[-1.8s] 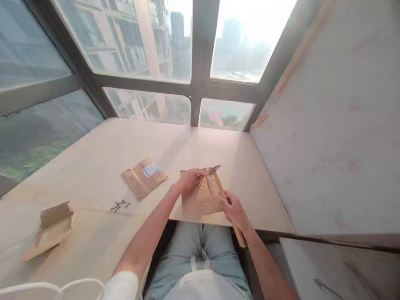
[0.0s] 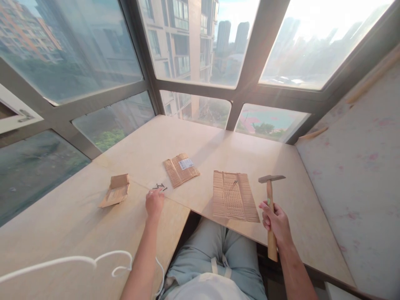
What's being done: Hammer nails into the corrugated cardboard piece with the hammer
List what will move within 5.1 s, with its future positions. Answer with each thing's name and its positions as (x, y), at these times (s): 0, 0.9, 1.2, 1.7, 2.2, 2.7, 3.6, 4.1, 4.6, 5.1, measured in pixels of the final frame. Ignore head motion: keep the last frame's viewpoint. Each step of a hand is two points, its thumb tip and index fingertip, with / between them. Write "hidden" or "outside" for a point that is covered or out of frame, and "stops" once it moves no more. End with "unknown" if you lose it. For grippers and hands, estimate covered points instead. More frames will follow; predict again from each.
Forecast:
wooden-handled hammer: (271, 206) (281, 216) (283, 220) (281, 219) (278, 216) (260, 205) (255, 201) (253, 203) stops
small black nail: hidden (225, 173) (231, 179) stops
left hand: (162, 192)/(163, 190) (226, 175)/(225, 175) (231, 178)/(233, 179) (230, 179)/(233, 181) (230, 179)/(233, 182) stops
right hand: (261, 203)/(264, 205) (272, 211)/(272, 211) (275, 214)/(275, 215) (272, 213)/(271, 214) (269, 211)/(269, 212) (256, 203)/(253, 204) (250, 200)/(247, 201) (246, 201)/(246, 204) (249, 200)/(246, 202) (246, 202)/(245, 204)

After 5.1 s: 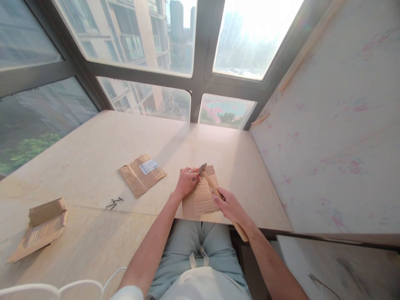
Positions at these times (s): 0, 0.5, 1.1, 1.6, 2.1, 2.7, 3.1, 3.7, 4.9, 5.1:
wooden-handled hammer: (219, 196) (220, 194) (224, 194) (231, 194) (235, 193) (246, 195) (234, 198) (233, 198) (239, 196) (239, 206)
perforated corrugated cardboard piece: (201, 191) (201, 191) (201, 191) (201, 191) (208, 191) (215, 193) stops
small black nail: (200, 176) (200, 176) (201, 176) (213, 178) stops
left hand: (199, 177)/(201, 179) (199, 177)/(202, 178) (199, 177)/(202, 178) (184, 178)/(177, 172) (198, 185)/(190, 176) (212, 186)/(211, 177) (213, 189)/(211, 184) (213, 189)/(211, 185) (213, 189)/(212, 186) (198, 184)/(198, 180)
right hand: (213, 196)/(212, 198) (214, 195)/(213, 195) (218, 194)/(217, 194) (226, 193)/(225, 192) (228, 189)/(229, 191) (241, 192)/(236, 196) (228, 195)/(229, 203) (227, 196)/(226, 201) (232, 194)/(229, 195) (234, 203)/(232, 204)

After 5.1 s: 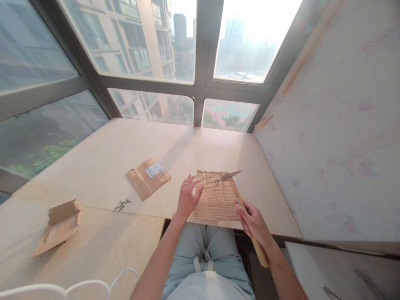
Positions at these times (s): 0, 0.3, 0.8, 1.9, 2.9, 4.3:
wooden-handled hammer: (242, 208) (253, 213) (250, 208) (258, 217) (256, 219) (253, 219)
small black nail: hidden hidden (120, 211) (207, 177) (215, 178) (215, 179)
left hand: (202, 187)/(201, 182) (131, 204)/(130, 199) (119, 211)/(121, 212) (207, 176)/(204, 175) (212, 179)/(215, 178) (213, 179)/(216, 179)
right hand: (236, 205)/(235, 207) (247, 213)/(245, 209) (247, 211)/(244, 208) (255, 219)/(250, 217) (253, 220)/(247, 217) (248, 219)/(244, 217)

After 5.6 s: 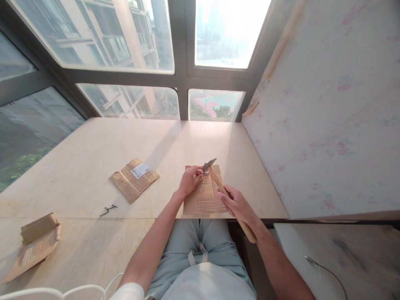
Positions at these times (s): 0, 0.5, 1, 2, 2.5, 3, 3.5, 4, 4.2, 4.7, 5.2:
wooden-handled hammer: (225, 193) (224, 193) (223, 191) (224, 191) (227, 190) (234, 197) (227, 199) (230, 200) (233, 201) (240, 204) (240, 206)
small black nail: hidden hidden hidden hidden hidden hidden (102, 218) (93, 216) (130, 190) (192, 169) (198, 170)
left hand: (203, 175)/(204, 169) (202, 175)/(202, 170) (202, 175)/(202, 171) (201, 176)/(201, 172) (201, 176)/(202, 171) (143, 188)/(143, 189) (101, 219)/(101, 216) (96, 215)/(98, 215) (130, 191)/(132, 194) (193, 170)/(193, 174) (195, 172)/(199, 173)
right hand: (218, 193)/(218, 194) (217, 192)/(217, 195) (216, 191)/(217, 194) (217, 193)/(217, 194) (221, 191)/(221, 192) (227, 197)/(226, 197) (220, 202)/(221, 200) (223, 201)/(224, 200) (226, 200)/(226, 199) (234, 203)/(232, 202) (234, 205)/(231, 204)

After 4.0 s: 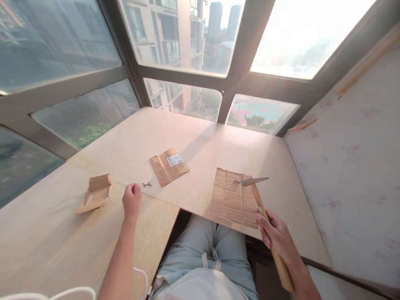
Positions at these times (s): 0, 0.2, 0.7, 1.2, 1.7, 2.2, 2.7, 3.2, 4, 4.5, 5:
wooden-handled hammer: (264, 217) (268, 218) (277, 225) (276, 228) (278, 229) (278, 230) (277, 230) (277, 230) (271, 224) stops
small black nail: (136, 186) (169, 174) (227, 171) (231, 175) (230, 179) stops
left hand: (138, 185)/(139, 186) (169, 174)/(169, 178) (228, 173)/(226, 177) (228, 176)/(232, 177) (228, 180)/(231, 183) (230, 179)/(233, 178) (232, 178)/(230, 180) (230, 178)/(227, 182) (231, 179)/(232, 183) (231, 179)/(233, 181) (234, 179)/(231, 180)
right hand: (257, 214)/(255, 214) (261, 215)/(258, 214) (270, 221)/(265, 220) (270, 224)/(264, 222) (271, 225)/(265, 223) (272, 226)/(266, 224) (270, 226)/(266, 225) (270, 226)/(265, 224) (265, 220)/(260, 220) stops

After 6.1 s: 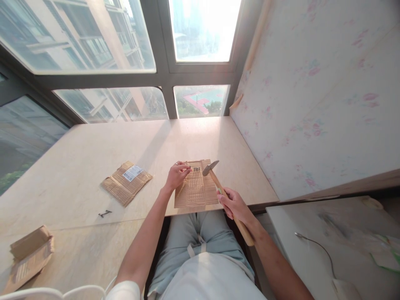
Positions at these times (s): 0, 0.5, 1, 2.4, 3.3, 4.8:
wooden-handled hammer: (224, 194) (224, 196) (224, 195) (221, 193) (211, 183) (209, 186)
right hand: (218, 195)/(217, 196) (218, 196)/(217, 197) (218, 196)/(217, 196) (216, 195)/(216, 196) (206, 186)/(206, 187) (205, 186)/(205, 190)

